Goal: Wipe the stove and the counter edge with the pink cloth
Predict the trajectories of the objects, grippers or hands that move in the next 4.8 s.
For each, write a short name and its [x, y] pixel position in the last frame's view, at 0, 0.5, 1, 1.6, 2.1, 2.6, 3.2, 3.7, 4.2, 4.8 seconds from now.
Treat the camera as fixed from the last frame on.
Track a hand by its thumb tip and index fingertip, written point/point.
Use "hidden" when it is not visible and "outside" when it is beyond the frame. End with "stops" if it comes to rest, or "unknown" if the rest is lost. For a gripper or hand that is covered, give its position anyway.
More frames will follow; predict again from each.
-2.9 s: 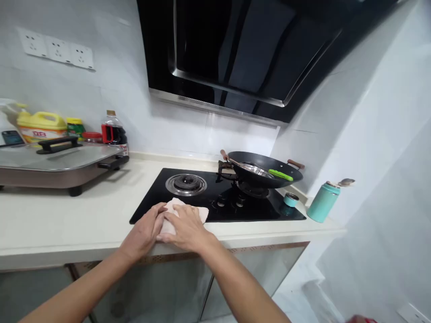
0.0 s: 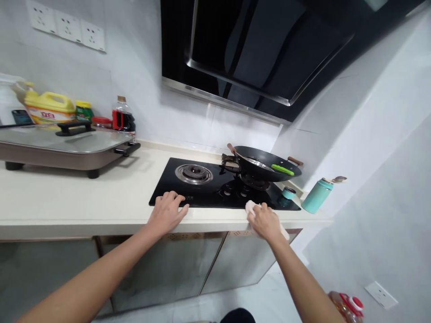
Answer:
pink cloth: [256, 214] [201, 216] [154, 221] [203, 210] [192, 207] [106, 227] [204, 222] [228, 215] [203, 195] [129, 215]
left hand: [185, 205]/[183, 201] [144, 197]/[145, 194] [101, 193]/[101, 198] [95, 195]/[96, 204] [97, 196]/[97, 204] [95, 195]/[95, 202] stops
right hand: [251, 213]/[255, 212] [179, 217]/[186, 214] [134, 219]/[141, 218] [221, 196]/[220, 197] [182, 210]/[191, 196] [87, 247]/[106, 218] [200, 223]/[208, 213] [227, 210]/[234, 211] [199, 188]/[205, 187] [115, 215]/[128, 208]

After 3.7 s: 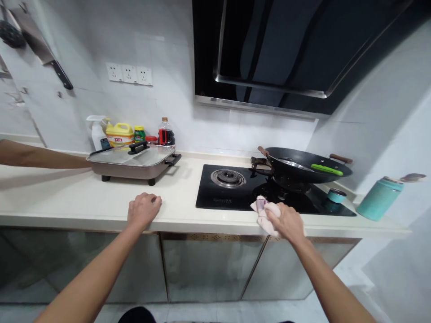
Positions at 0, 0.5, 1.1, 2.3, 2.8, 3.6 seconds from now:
pink cloth: [268, 216] [240, 197] [182, 213] [250, 217] [269, 210] [307, 198]
right hand: [267, 212]/[273, 212] [236, 190]/[241, 189] [174, 213]/[181, 208] [252, 213]/[254, 206] [271, 203]/[275, 205] [309, 195]/[315, 196]

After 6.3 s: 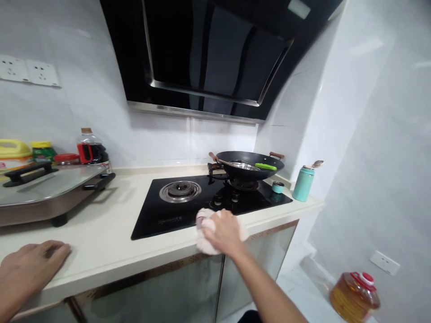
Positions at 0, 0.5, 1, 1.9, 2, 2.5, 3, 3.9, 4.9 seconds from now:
pink cloth: [211, 231] [201, 243] [270, 207] [171, 261] [173, 276] [279, 219] [262, 220] [126, 263] [179, 229]
right hand: [204, 232]/[209, 222] [195, 249]/[199, 232] [268, 199]/[272, 196] [158, 264]/[167, 254] [168, 263]/[173, 258] [276, 214]/[277, 214] [245, 216]/[249, 215] [95, 262]/[109, 256] [169, 232]/[178, 213]

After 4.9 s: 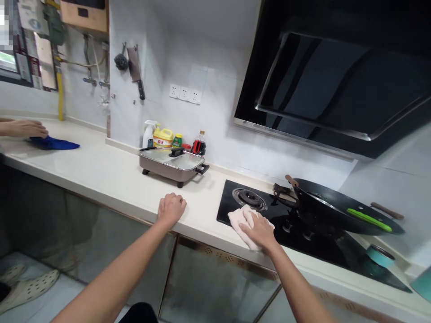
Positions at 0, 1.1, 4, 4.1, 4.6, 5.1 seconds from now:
pink cloth: [246, 226] [267, 247] [255, 235] [241, 233] [313, 260] [368, 276]
right hand: [240, 224]/[247, 212] [268, 242]/[266, 232] [251, 234]/[252, 227] [238, 237]/[237, 227] [323, 270]/[309, 248] [369, 271]/[367, 265]

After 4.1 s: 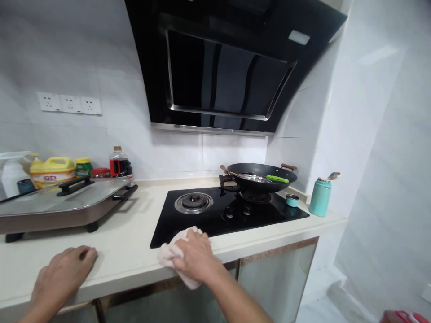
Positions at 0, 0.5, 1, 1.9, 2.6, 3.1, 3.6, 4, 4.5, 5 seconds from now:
pink cloth: [181, 255] [253, 239] [290, 226] [190, 250] [130, 268] [210, 250] [248, 243] [174, 261] [140, 254] [152, 225]
right hand: [177, 261]/[177, 249] [260, 243]/[248, 229] [289, 222]/[288, 218] [187, 250]/[190, 242] [121, 269]/[132, 257] [207, 248]/[209, 243] [245, 244]/[243, 242] [171, 259]/[178, 253] [132, 242]/[137, 245] [145, 221]/[154, 215]

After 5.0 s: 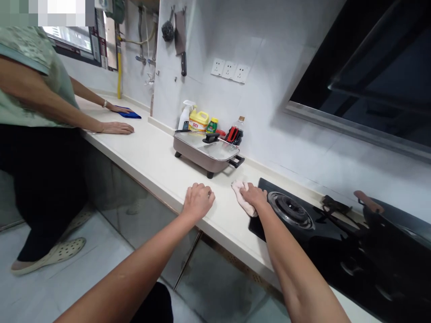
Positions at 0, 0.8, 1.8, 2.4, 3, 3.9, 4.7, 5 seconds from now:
pink cloth: [244, 196] [242, 248] [344, 316] [243, 243] [355, 307] outside outside outside
right hand: [242, 189]/[247, 188] [242, 245]/[243, 238] [347, 308]/[344, 298] [242, 244]/[248, 236] [358, 303]/[357, 293] outside outside outside

